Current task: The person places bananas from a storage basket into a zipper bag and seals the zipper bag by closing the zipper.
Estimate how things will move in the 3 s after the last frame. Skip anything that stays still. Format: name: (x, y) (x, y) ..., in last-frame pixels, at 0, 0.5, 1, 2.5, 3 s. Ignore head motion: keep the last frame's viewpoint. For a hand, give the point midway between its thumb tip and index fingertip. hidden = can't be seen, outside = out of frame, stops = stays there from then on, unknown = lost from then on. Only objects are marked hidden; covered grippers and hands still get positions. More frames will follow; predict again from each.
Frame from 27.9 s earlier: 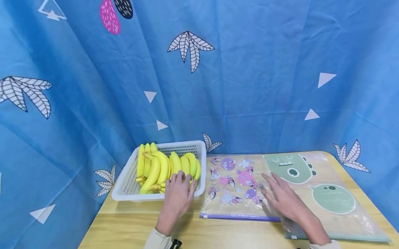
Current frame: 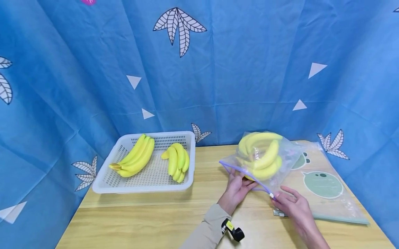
clear cartoon-print bag with purple zipper: (262, 160) (251, 160) (229, 161) stops
left hand: (238, 168) (224, 168) (214, 175) (259, 190) (250, 191)
right hand: (276, 191) (262, 193) (257, 187) (262, 190) (265, 190)

